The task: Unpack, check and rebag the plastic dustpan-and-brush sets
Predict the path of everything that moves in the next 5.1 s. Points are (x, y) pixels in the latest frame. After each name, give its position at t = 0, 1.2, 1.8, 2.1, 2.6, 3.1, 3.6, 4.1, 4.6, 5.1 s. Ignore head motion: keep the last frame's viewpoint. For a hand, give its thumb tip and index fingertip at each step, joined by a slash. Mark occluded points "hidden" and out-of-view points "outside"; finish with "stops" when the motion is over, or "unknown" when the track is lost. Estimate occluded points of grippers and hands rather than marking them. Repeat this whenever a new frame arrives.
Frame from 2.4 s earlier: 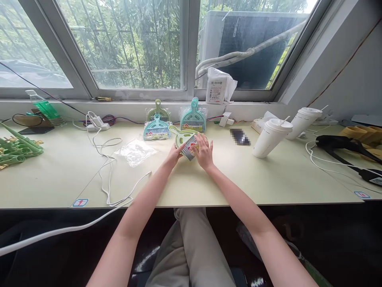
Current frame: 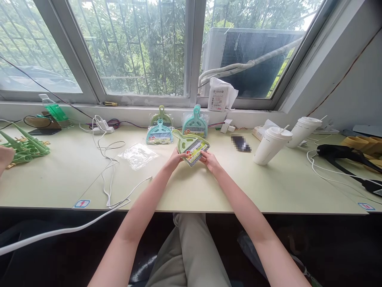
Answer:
green dustpan-and-brush set: (192, 147) (193, 150) (192, 153) (188, 153) (192, 146) (196, 142) (192, 147) (194, 143) (196, 140) (202, 137)
colorful paper label: (197, 154) (198, 153) (197, 156) (194, 157) (196, 150) (200, 147) (197, 151) (199, 149) (200, 146) (207, 146)
clear plastic bag: (138, 155) (165, 148) (160, 142) (171, 137) (174, 131) (184, 134) (184, 138) (190, 137) (192, 136) (198, 133)
left hand: (189, 156)/(189, 144) (172, 154)/(172, 147) (162, 146)/(164, 144) (171, 146)/(173, 144) (165, 138)/(164, 138) (181, 146)/(182, 140) (184, 147)/(186, 143) (191, 151)/(193, 147) (181, 143)/(187, 140) (193, 149)/(199, 149)
right hand: (200, 151)/(199, 151) (201, 152)/(200, 151) (201, 154)/(200, 153) (197, 154)/(196, 153) (200, 150)/(199, 150) (204, 147)/(203, 148) (200, 149)/(199, 149) (201, 148)/(201, 149) (202, 146)/(202, 147) (206, 145)/(207, 145)

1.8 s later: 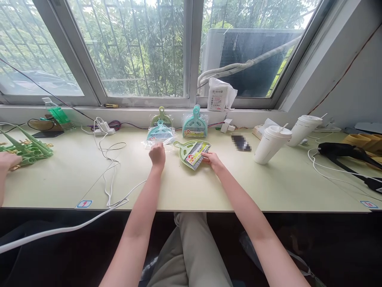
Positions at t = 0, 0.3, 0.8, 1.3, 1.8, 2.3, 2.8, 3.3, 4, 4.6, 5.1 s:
green dustpan-and-brush set: (192, 153) (188, 153) (191, 146) (195, 142) (192, 147) (194, 143) (195, 140) (201, 137) (196, 141) (193, 141) (181, 151)
colorful paper label: (197, 155) (194, 156) (196, 150) (200, 147) (196, 151) (199, 149) (200, 146) (206, 146) (203, 148) (201, 148) (195, 150)
clear plastic bag: (160, 143) (171, 137) (173, 132) (184, 134) (184, 138) (189, 137) (192, 136) (197, 133) (195, 136) (192, 139) (182, 149)
left hand: (162, 146)/(164, 145) (171, 146)/(173, 144) (164, 138)/(164, 138) (181, 147)/(182, 140) (184, 147)/(186, 143) (190, 151)/(193, 147) (180, 143)/(187, 140) (193, 149)/(199, 149) unknown
right hand: (201, 154)/(200, 153) (197, 154)/(196, 153) (199, 150)/(198, 149) (203, 147)/(203, 148) (199, 149)/(199, 149) (200, 148)/(201, 149) (202, 146)/(202, 147) (206, 144)/(207, 145) (202, 147)/(203, 147) (200, 148)/(201, 148) (191, 153)/(192, 151)

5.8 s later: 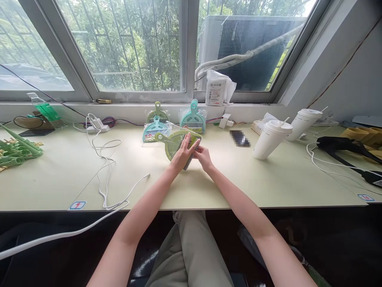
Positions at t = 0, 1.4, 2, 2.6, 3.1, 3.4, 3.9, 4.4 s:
green dustpan-and-brush set: (179, 147) (198, 133) (195, 135) (186, 136) (182, 140) (184, 141) (190, 144) (190, 142)
colorful paper label: hidden (201, 141) (198, 144) (189, 144) (184, 147) (187, 148) (192, 150) (192, 148)
clear plastic bag: (179, 145) (198, 134) (195, 136) (187, 138) (183, 142) (184, 143) (191, 145) (190, 143)
left hand: (190, 151)/(199, 141) (194, 147)/(193, 142) (193, 148)/(191, 141) (183, 147)/(181, 140) (177, 149)/(177, 144) (179, 151)/(179, 148) (187, 156)/(186, 152) (185, 154)/(183, 150)
right hand: (189, 149)/(190, 148) (203, 141)/(204, 141) (201, 144)/(202, 142) (204, 143)/(202, 145) (203, 145)/(200, 145) (205, 143)/(203, 145) (206, 144)/(206, 145) (200, 149)/(202, 140)

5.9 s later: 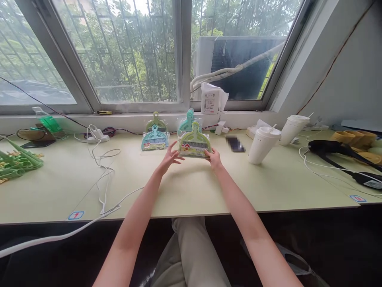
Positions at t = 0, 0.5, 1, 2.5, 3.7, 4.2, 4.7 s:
green dustpan-and-brush set: (194, 143) (192, 143) (189, 146) (189, 139) (188, 129) stops
colorful paper label: (193, 151) (191, 152) (190, 154) (190, 146) (189, 137) stops
clear plastic bag: (194, 144) (192, 145) (189, 148) (189, 139) (188, 129) stops
teal dustpan: (155, 140) (155, 140) (155, 140) (155, 140) (153, 138) (181, 160) (190, 156)
teal hand brush: (155, 140) (155, 140) (155, 140) (155, 140) (153, 137) (181, 159) (189, 155)
colorful paper label: (155, 147) (155, 147) (155, 147) (155, 147) (152, 143) (176, 168) (193, 165)
clear plastic bag: (155, 142) (155, 142) (155, 142) (155, 142) (153, 140) (182, 161) (191, 158)
left hand: (182, 155)/(178, 143) (180, 153)/(179, 147) (178, 155)/(176, 157) (178, 147)/(179, 148) (172, 145)/(165, 138) (196, 172)/(195, 162) (181, 153)/(182, 153)
right hand: (203, 150)/(206, 147) (200, 150)/(206, 150) (199, 151)/(203, 150) (204, 147)/(202, 140) (204, 141)/(204, 132) unknown

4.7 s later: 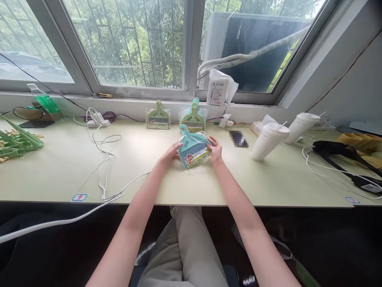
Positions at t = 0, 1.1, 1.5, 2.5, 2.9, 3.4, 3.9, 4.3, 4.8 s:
teal dustpan: (193, 148) (192, 142) (187, 145) (191, 147) (198, 139) (192, 141) (185, 146) (191, 155) (186, 154)
teal hand brush: (193, 147) (191, 142) (187, 145) (191, 146) (198, 138) (192, 140) (185, 145) (191, 154) (214, 143)
colorful paper label: (196, 158) (197, 146) (194, 149) (198, 150) (203, 144) (199, 145) (217, 143) (226, 151) (226, 151)
clear plastic bag: (194, 151) (191, 144) (183, 145) (153, 156) (133, 142) (146, 145) stops
left hand: (184, 145)/(184, 145) (181, 144)/(184, 146) (170, 139)/(174, 144) (149, 140)/(149, 141) (144, 142)/(131, 132) (159, 141)/(161, 133) (176, 144)/(177, 141) (184, 145)/(185, 143) (178, 145)/(180, 146)
right hand: (206, 144)/(208, 137) (200, 143)/(202, 142) (196, 147)/(200, 140) (202, 147)/(203, 141) (207, 143)/(210, 138) (201, 145)/(205, 140) (218, 139)/(214, 146) (199, 143)/(198, 150) (214, 137)/(208, 141)

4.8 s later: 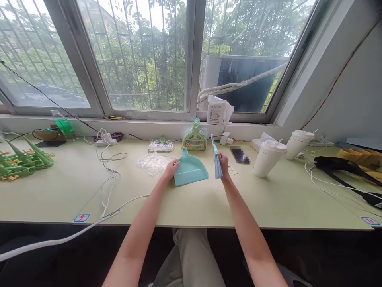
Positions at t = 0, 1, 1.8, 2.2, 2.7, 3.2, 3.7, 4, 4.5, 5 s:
teal dustpan: (190, 170) (184, 174) (204, 174) (204, 171) (203, 172) (198, 168) (185, 158) (174, 155) (173, 156) (181, 158)
teal hand brush: (217, 159) (208, 176) (203, 172) (201, 170) (201, 171) (199, 167) (185, 158) (175, 155) (174, 155) (181, 158)
colorful paper label: (231, 169) (231, 169) (231, 169) (231, 169) (231, 169) (231, 169) (218, 165) (198, 172) (194, 177) (202, 165)
left hand: (182, 162)/(183, 162) (174, 164)/(174, 166) (189, 169)/(189, 167) (186, 171)/(187, 162) (184, 170)/(191, 170) (192, 163)/(191, 155) (180, 159)/(177, 155) (169, 158)/(168, 154) (168, 157)/(166, 154) (176, 159)/(174, 156)
right hand: (216, 153)/(210, 158) (208, 168)/(211, 169) (198, 170)/(199, 169) (198, 169)/(198, 169) (197, 170)/(197, 171) (198, 161)/(200, 160) (208, 167)/(208, 164) (197, 168)/(196, 163) (191, 175)/(192, 165) (198, 173)/(197, 166)

